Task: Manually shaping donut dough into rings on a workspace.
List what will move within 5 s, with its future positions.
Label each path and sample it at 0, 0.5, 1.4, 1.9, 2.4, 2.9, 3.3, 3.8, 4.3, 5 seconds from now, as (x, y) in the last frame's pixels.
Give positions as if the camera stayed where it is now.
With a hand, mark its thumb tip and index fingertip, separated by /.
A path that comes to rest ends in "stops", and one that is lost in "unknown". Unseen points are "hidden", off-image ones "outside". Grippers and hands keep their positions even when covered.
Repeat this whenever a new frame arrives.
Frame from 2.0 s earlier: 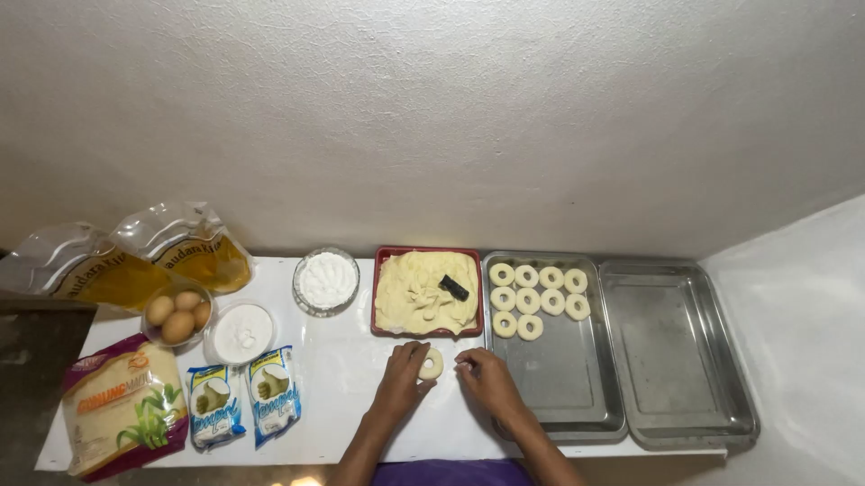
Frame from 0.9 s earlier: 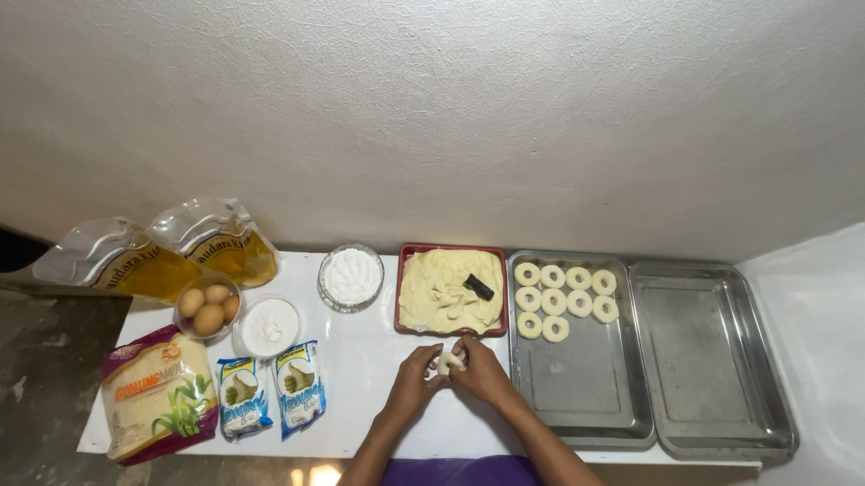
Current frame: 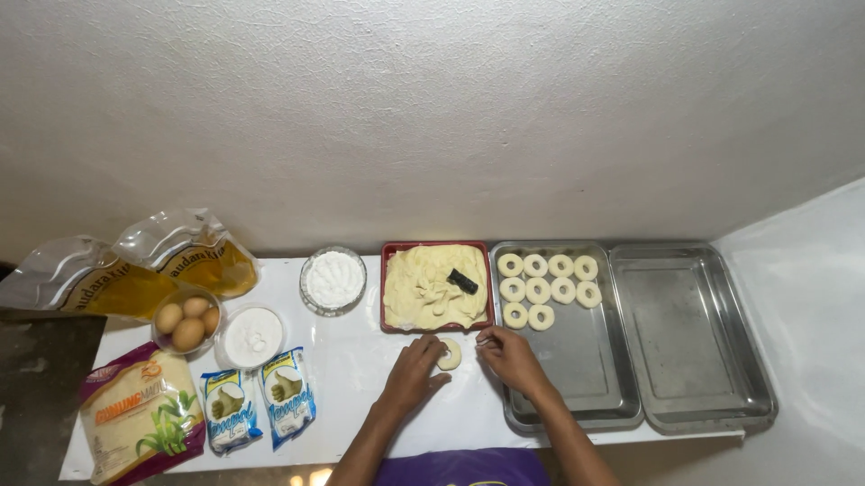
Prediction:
left hand: (448, 381)/(446, 351) (447, 374)/(436, 336) (423, 358)/(424, 347) stops
right hand: (479, 350)/(479, 342) (473, 374)/(463, 350) (439, 375)/(448, 359) stops

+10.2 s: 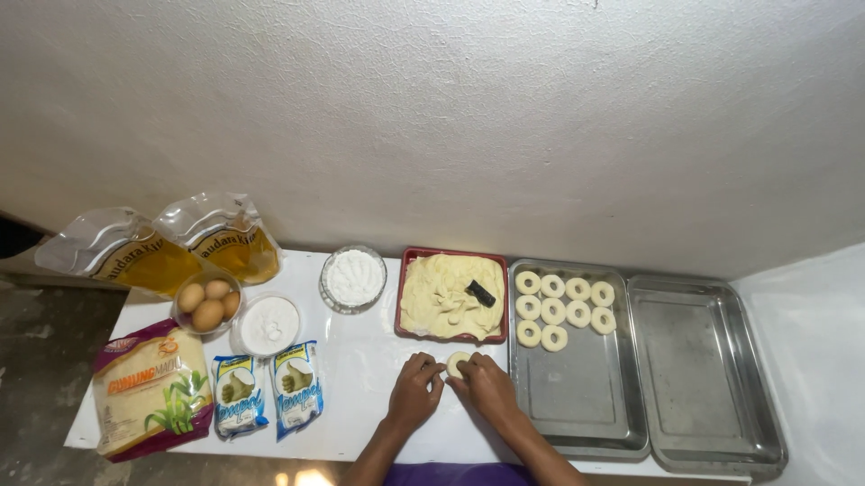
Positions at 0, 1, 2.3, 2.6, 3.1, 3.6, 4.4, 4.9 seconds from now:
right hand: (451, 382)/(459, 369) (453, 379)/(460, 371) (450, 380)/(460, 367) (452, 380)/(459, 367) (454, 378)/(461, 371) (471, 377)/(472, 367) (441, 390)/(453, 355) (448, 403)/(470, 358)

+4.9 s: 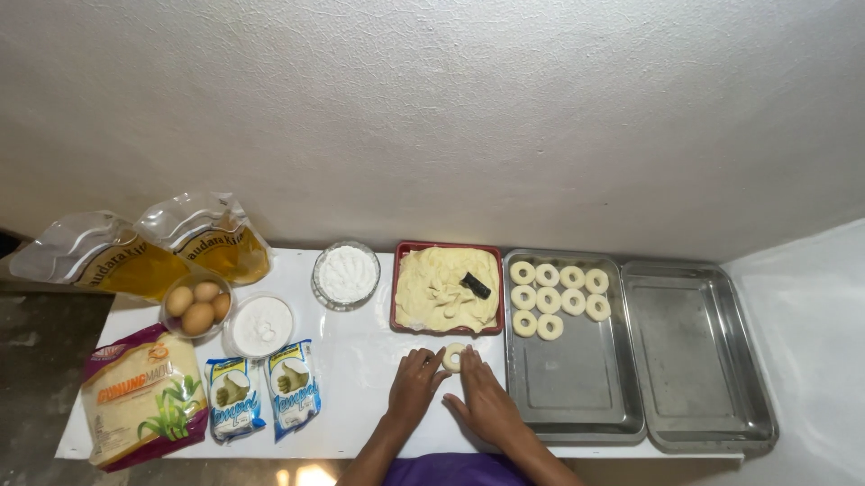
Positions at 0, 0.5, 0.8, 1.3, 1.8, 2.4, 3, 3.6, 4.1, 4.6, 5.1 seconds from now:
left hand: (448, 374)/(443, 351) (447, 375)/(443, 349) (442, 373)/(440, 352) (441, 372)/(439, 353) (433, 368)/(438, 349) stops
right hand: (445, 396)/(467, 350) (466, 386)/(465, 370) (456, 379)/(455, 363) (451, 374)/(454, 363) (451, 377)/(453, 367) stops

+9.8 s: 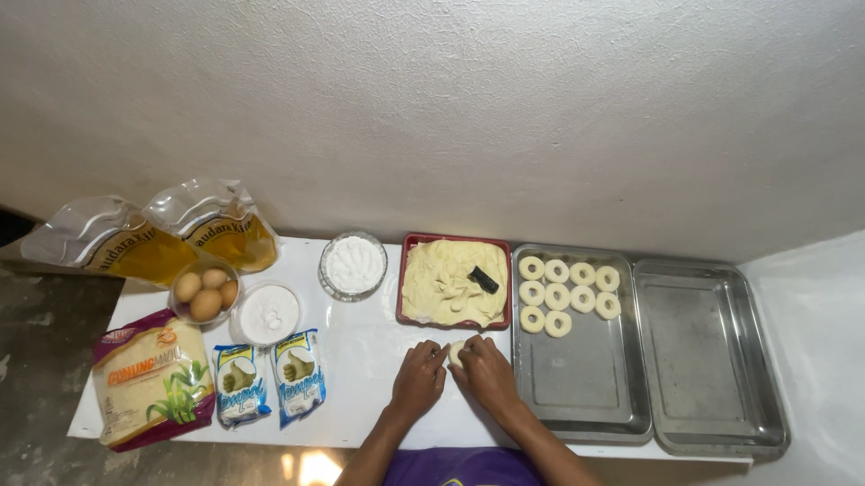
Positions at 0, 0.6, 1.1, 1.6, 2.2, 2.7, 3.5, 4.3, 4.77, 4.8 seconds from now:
right hand: (453, 368)/(461, 358) (452, 371)/(460, 359) (452, 369)/(459, 361) (452, 369)/(462, 359) (464, 355)/(463, 350) (467, 365)/(470, 337) (455, 371)/(460, 356) stops

